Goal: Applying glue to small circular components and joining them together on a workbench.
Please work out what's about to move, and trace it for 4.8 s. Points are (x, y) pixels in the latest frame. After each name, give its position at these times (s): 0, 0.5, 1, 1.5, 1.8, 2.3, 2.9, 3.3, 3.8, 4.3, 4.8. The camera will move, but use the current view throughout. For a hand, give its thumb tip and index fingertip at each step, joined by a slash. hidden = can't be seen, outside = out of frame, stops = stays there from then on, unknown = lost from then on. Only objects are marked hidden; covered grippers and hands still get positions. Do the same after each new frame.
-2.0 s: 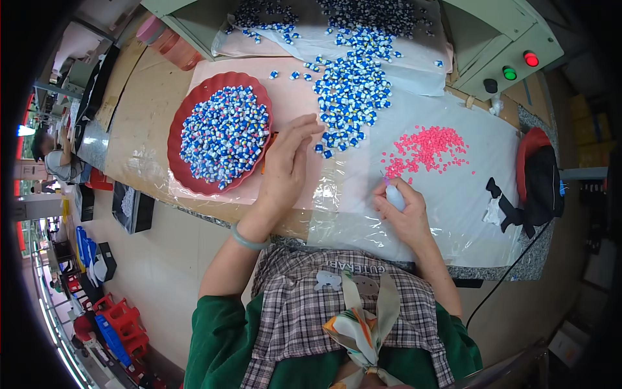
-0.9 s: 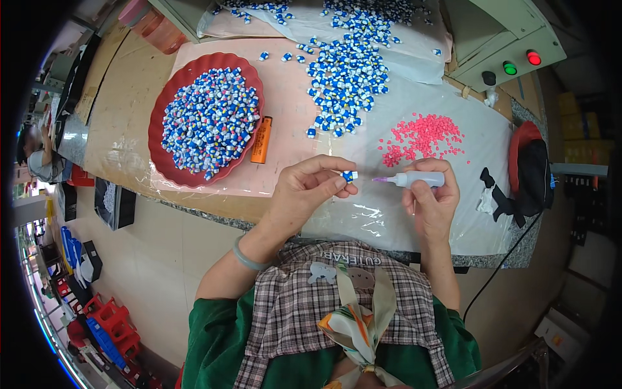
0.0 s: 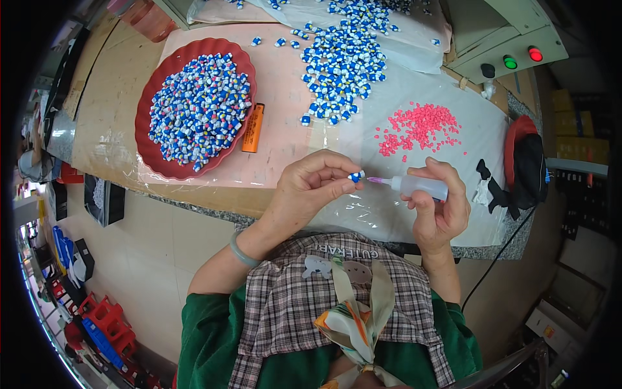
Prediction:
small glue bottle with purple nozzle: (419, 187) (413, 191) (434, 161) (411, 162) (408, 164) (396, 166) (396, 179) (386, 183) (385, 179) (393, 176) (397, 172)
small blue and white component: (357, 176) (356, 177) (348, 176) (350, 180) (347, 178) (341, 177) (355, 181) (356, 185) (353, 181) (344, 181) (334, 181)
small blue and white component: (305, 120) (305, 120) (305, 120) (305, 120) (305, 120) (305, 120) (305, 120) (305, 120) (305, 120) (305, 120) (333, 156)
left hand: (350, 185)/(356, 168) (349, 186)/(355, 170) (342, 182)/(346, 170) (343, 185)/(349, 174) (339, 183)/(345, 172) (334, 183)/(339, 170) (350, 187)/(355, 174) (349, 190)/(356, 180) (347, 187)/(352, 177) (309, 122)/(305, 108) (325, 144)/(339, 147)
right hand: (415, 191)/(433, 157) (402, 195)/(425, 165) (422, 166)/(430, 150) (405, 160)/(410, 153) (399, 160)/(404, 154) (390, 165)/(395, 156) (372, 181)/(379, 175) (363, 189)/(371, 177) (362, 182)/(373, 166) (370, 176)/(377, 169) (394, 173)/(397, 155)

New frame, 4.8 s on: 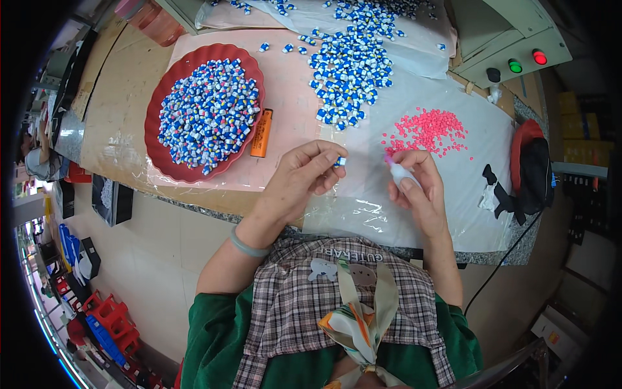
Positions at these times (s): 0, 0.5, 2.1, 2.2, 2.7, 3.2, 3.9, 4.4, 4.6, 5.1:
small glue bottle with purple nozzle: (403, 177) (422, 180) (440, 171) (439, 172) (400, 163) (409, 156) (405, 158) (418, 166) (396, 176) (388, 184)
small blue and white component: (341, 186) (331, 185) (324, 189) (324, 188) hidden hidden hidden hidden hidden hidden
small blue and white component: (340, 161) (357, 178) (350, 180) (351, 181) (348, 178) (351, 168) (334, 164) (343, 167) (335, 176) (350, 185)
left hand: (332, 150)/(346, 153) (355, 183)/(364, 169) (348, 188)/(355, 173) (348, 188)/(355, 173) (348, 187)/(356, 172) (351, 178)/(356, 163) (336, 174)/(340, 158) (341, 179)/(346, 164) (332, 183)/(340, 171) (349, 194)/(355, 179)
right hand: (400, 178)/(404, 161) (421, 178)/(430, 151) (432, 175)/(439, 159) (429, 175)/(437, 160) (396, 162)/(398, 153) (404, 161)/(408, 154) (400, 164)/(402, 156) (407, 170)/(408, 164) (375, 178)/(379, 174) (361, 189)/(373, 182)

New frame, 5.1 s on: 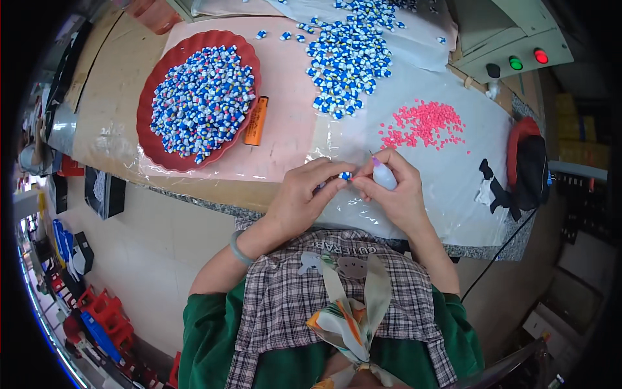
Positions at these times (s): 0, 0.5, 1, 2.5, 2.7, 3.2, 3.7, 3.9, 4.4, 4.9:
small glue bottle with purple nozzle: (384, 175) (376, 177) (399, 173) (420, 174) (426, 172) (418, 185) (412, 188) (412, 187) (413, 169) (388, 166)
small blue and white component: hidden hidden hidden hidden (331, 174) (327, 181) (328, 182) (328, 181) (306, 172) (292, 166)
small blue and white component: (345, 175) (345, 179) hidden hidden hidden (337, 176) (337, 178) (337, 177) (313, 165) (299, 160)
small blue and white component: hidden hidden hidden (353, 169) (355, 172) (357, 174) (357, 176) (357, 175) (333, 161) (319, 155)
left hand: (343, 184)/(349, 169) (345, 184)/(353, 168) (327, 134)/(328, 122) (347, 169)/(355, 161) (349, 177)/(358, 166) (351, 183)/(360, 167) (354, 184)/(361, 168) (353, 184)/(361, 167) (330, 172)/(338, 155) (316, 164)/(323, 146)
right hand: (356, 179)/(369, 172) (352, 180)/(362, 170) (374, 174)/(383, 167) (411, 178)/(418, 159) (418, 172)/(425, 153) (418, 187)/(432, 153) (403, 192)/(425, 157) (403, 192)/(423, 159) (398, 171)/(407, 157) (387, 167)/(383, 155)

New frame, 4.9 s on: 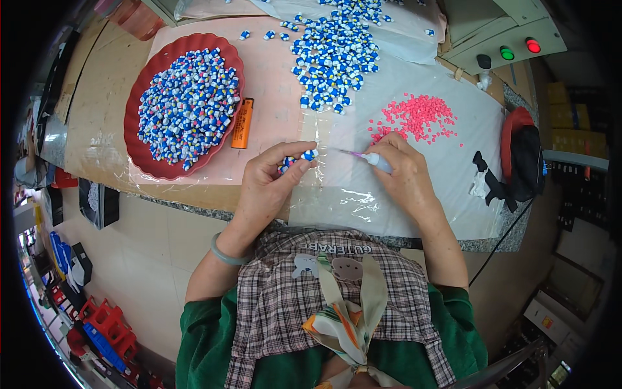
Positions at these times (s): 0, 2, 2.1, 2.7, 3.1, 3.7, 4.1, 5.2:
small glue bottle with purple nozzle: (380, 162) (392, 165) (393, 165) (392, 169) (394, 165) (418, 157) (416, 162) (403, 185)
small blue and white component: (309, 155) (283, 121) (281, 116) hidden hidden (320, 161) (321, 167) (322, 174)
small blue and white component: hidden hidden hidden (304, 112) (328, 142) (342, 166) (347, 167) (349, 170)
left hand: (306, 165)/(313, 146) (302, 121)/(309, 118) (301, 115)/(306, 111) (305, 116)/(304, 101) (322, 143)/(334, 137) (336, 164)/(346, 157) (342, 170)/(354, 160) (345, 176)/(351, 164)
right hand: (379, 164)/(375, 152) (367, 164)/(375, 159) (367, 165)/(375, 160) (369, 169)/(375, 166) (389, 165)/(388, 149) (408, 160)/(421, 143) (410, 161)/(420, 132) (394, 189)/(413, 156)

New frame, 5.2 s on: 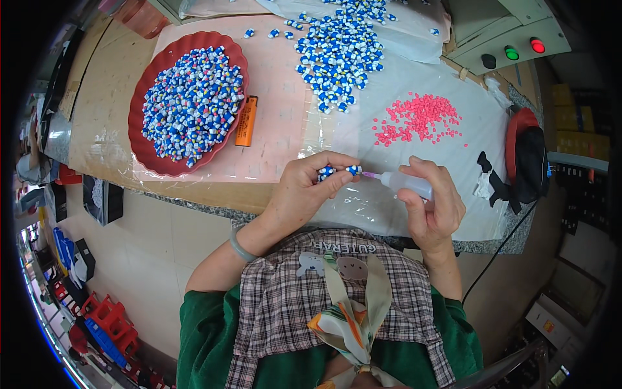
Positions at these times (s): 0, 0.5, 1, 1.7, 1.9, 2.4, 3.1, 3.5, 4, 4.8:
small glue bottle with purple nozzle: (407, 185) (428, 155) (404, 152) (411, 160) (404, 168) (388, 178) (396, 170) (404, 169) (413, 173) (426, 159)
small blue and white component: (327, 172) (313, 166) (313, 169) (323, 172) (329, 175) (335, 180) hidden hidden hidden hidden
small blue and white component: (354, 169) (340, 163) (339, 165) (349, 171) (355, 173) (354, 177) (250, 117) hidden hidden hidden
left hand: (349, 175)/(355, 163) (335, 168)/(342, 157) (333, 170)/(340, 159) (343, 174)/(350, 164) (348, 178)/(355, 167) (351, 184)/(357, 170) (252, 126)/(257, 114) (274, 111)/(284, 93) (326, 138)/(335, 124) (346, 174)/(358, 161)
right hand: (398, 188)/(418, 156) (417, 159)/(424, 143) (396, 150)/(400, 141) (387, 165)/(391, 161) (377, 172)/(383, 164) (362, 181)/(372, 169) (370, 173)/(378, 158) (382, 170)/(386, 161) (395, 173)/(400, 159) (418, 160)/(430, 143)

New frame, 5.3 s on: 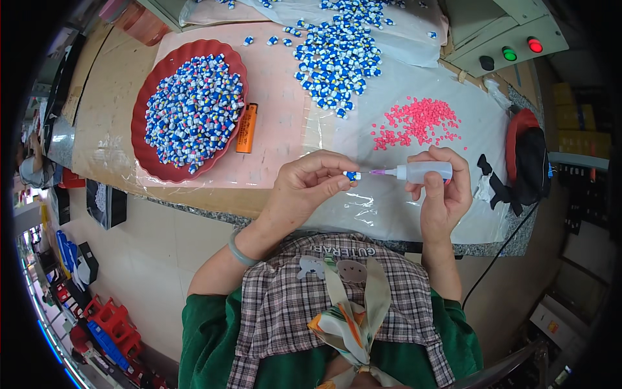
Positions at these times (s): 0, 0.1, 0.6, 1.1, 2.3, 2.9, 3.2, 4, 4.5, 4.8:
small glue bottle with purple nozzle: (424, 172) (422, 176) (413, 186) (417, 185) (394, 154) (392, 173) (387, 177) (388, 169) (397, 170) (398, 171)
small blue and white component: (352, 176) (352, 177) (353, 177) (353, 176) (340, 176) (352, 180) (351, 183) (356, 184) (315, 153) hidden
tiny pink disc: hidden hidden hidden hidden (378, 148) (359, 181) hidden hidden hidden hidden
left hand: (347, 182)/(354, 168) (346, 183)/(353, 166) (348, 187)/(352, 169) (348, 186)/(352, 169) (335, 185)/(338, 170) (347, 187)/(351, 172) (346, 188)/(353, 176) (349, 188)/(356, 178) (335, 158)/(343, 147) (337, 124)/(341, 110)
right hand: (428, 172)/(434, 147) (429, 177)/(432, 151) (409, 191)/(423, 163) (412, 188)/(425, 164) (390, 152)/(394, 144) (364, 181)/(372, 175) (359, 183)/(371, 177) (358, 185)/(372, 169) (376, 175)/(380, 171) (376, 176)/(381, 173)

